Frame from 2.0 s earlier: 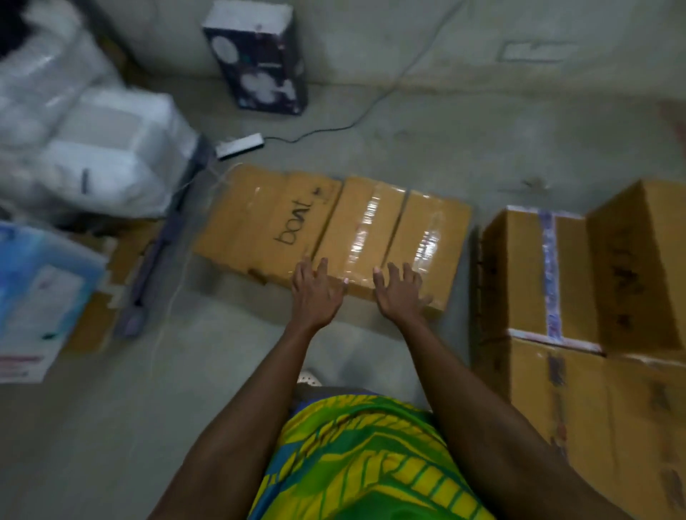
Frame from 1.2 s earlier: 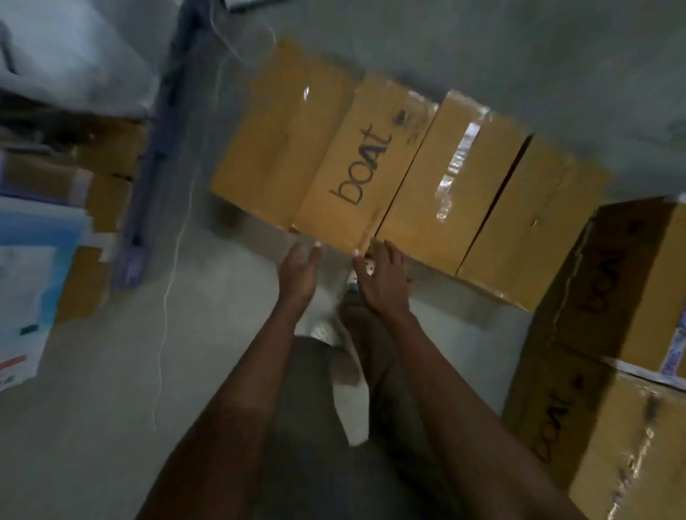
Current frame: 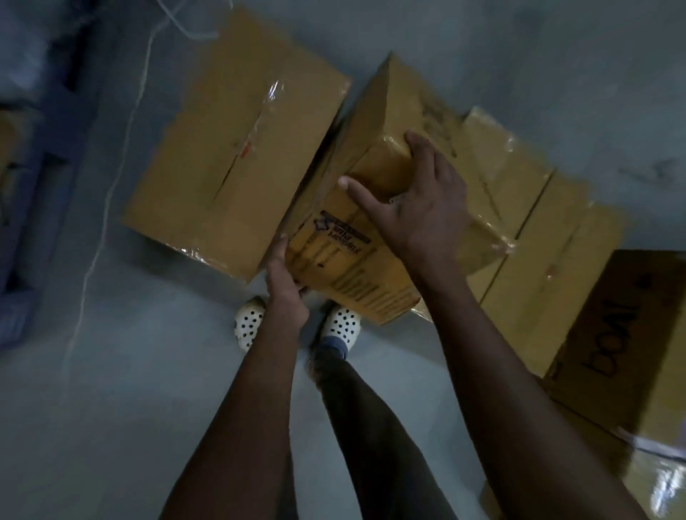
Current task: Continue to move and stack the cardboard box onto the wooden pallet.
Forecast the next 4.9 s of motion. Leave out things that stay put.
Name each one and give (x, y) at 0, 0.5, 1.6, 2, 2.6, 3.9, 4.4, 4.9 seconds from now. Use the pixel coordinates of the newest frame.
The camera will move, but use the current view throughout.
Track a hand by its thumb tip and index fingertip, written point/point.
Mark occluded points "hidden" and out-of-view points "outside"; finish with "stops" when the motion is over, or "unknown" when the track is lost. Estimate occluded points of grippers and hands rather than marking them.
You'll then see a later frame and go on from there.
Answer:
cardboard box with blue printed tape: (391, 193) (447, 489) outside outside outside outside outside outside

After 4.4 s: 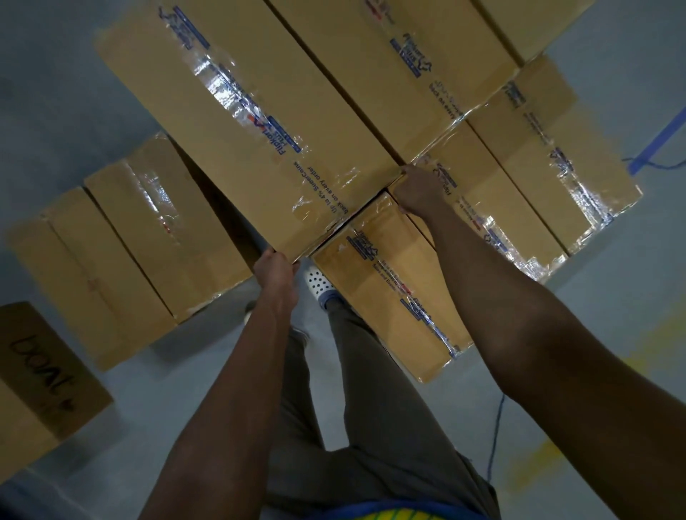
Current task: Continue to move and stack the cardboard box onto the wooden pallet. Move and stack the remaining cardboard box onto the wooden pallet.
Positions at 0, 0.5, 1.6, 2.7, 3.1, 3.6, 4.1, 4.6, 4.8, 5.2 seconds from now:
cardboard box with blue printed tape: (252, 118) (253, 118) (263, 116) (278, 141) stops
left hand: (286, 262)/(287, 243) (302, 253)/(300, 241) (320, 267)/(306, 256) (556, 518)/(539, 469) outside outside outside outside outside outside
right hand: (401, 187)/(402, 174) (410, 195)/(425, 167) (389, 192)/(407, 166) (590, 508)/(584, 470) outside outside outside outside outside outside

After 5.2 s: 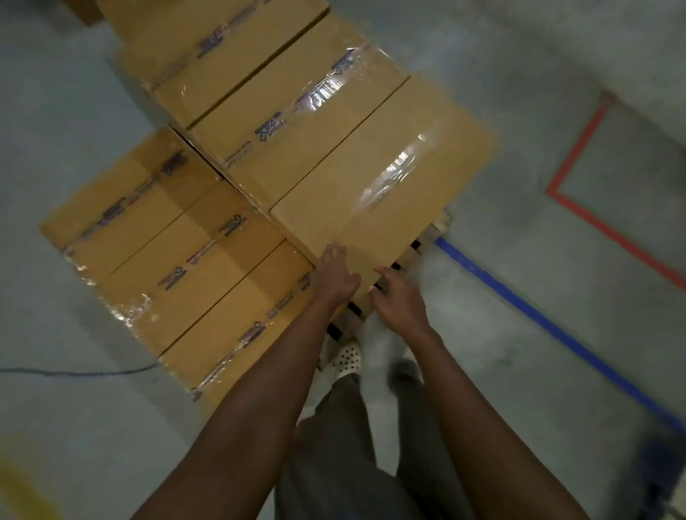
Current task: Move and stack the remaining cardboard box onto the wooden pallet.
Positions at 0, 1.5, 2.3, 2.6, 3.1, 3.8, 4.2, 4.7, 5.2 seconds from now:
left hand: (357, 275)/(341, 249) outside outside outside outside outside outside outside outside
right hand: (370, 288)/(376, 270) outside outside outside outside outside outside outside outside

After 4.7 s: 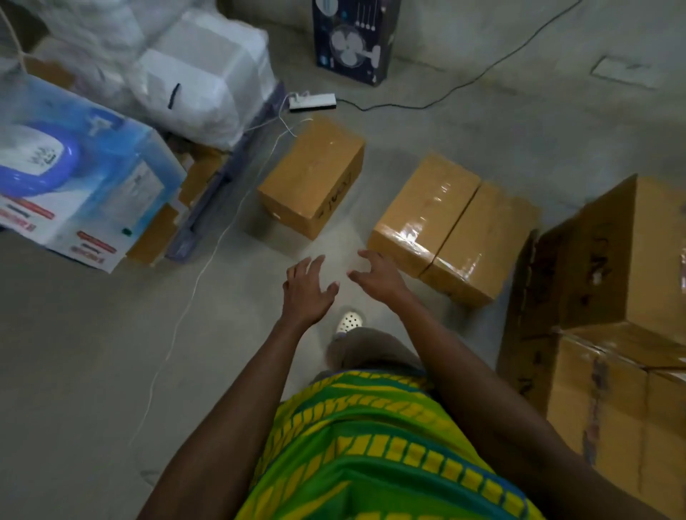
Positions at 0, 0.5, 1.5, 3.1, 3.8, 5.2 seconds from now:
cardboard box with clear tape: (313, 175) (313, 175) (318, 165) (600, 407) outside outside
left hand: (336, 283)/(319, 258) (285, 171)/(271, 164) (284, 158)/(278, 165) outside outside outside
right hand: (348, 271)/(359, 252) (314, 164)/(325, 159) (311, 166)/(327, 180) (542, 402)/(538, 377) outside outside

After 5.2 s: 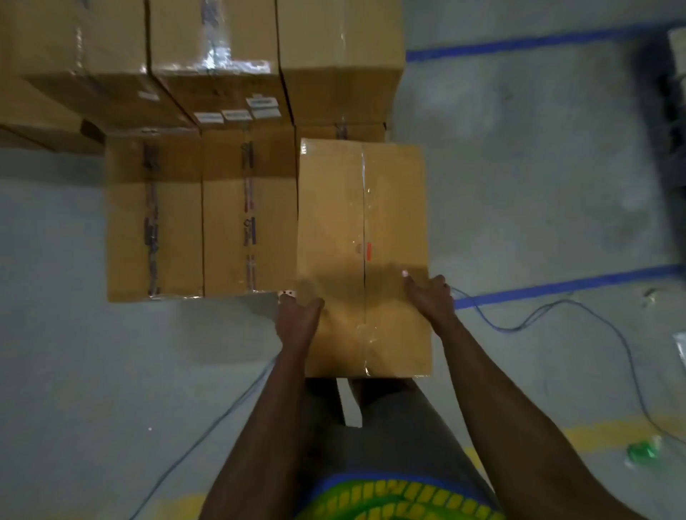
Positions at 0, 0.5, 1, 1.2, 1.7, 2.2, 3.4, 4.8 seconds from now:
cardboard box with clear tape: (364, 257) (360, 264) (358, 213) (355, 190) stops
left hand: (323, 299)/(302, 302) (323, 264)/(310, 256) (314, 200)/(304, 195) (314, 185)/(303, 177) (317, 190)/(293, 178) (317, 193)/(296, 178) (295, 293)/(269, 272) outside
right hand: (402, 269)/(435, 282) (399, 240)/(421, 250) (402, 166)/(422, 191) (406, 144)/(413, 175) (404, 140)/(400, 171) (410, 144)/(409, 173) (358, 247)/(358, 248) outside

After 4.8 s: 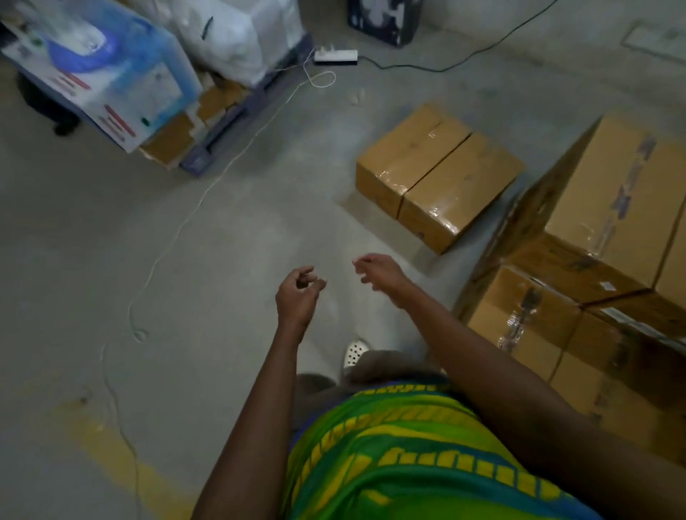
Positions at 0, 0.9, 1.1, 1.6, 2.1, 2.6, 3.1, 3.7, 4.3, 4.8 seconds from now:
cardboard box with clear tape: (413, 155) (413, 155) (413, 155) (417, 146) (409, 157) (401, 111) (364, 94) (369, 209) (550, 427) (666, 502)
left hand: (323, 283)/(316, 271) (368, 103)/(368, 103) (388, 102)/(388, 103) (402, 133)/(401, 128) (397, 135)/(388, 140) (397, 66)/(384, 67) (386, 42)/(379, 29) (433, 192)/(435, 156) (645, 403)/(601, 354) outside/(643, 415)
right hand: (354, 261)/(354, 267) (390, 105)/(385, 115) (422, 100)/(415, 109) (432, 146)/(436, 155) (423, 150)/(433, 167) (426, 88)/(439, 119) (366, 91)/(362, 110) (359, 253)/(342, 278) outside outside

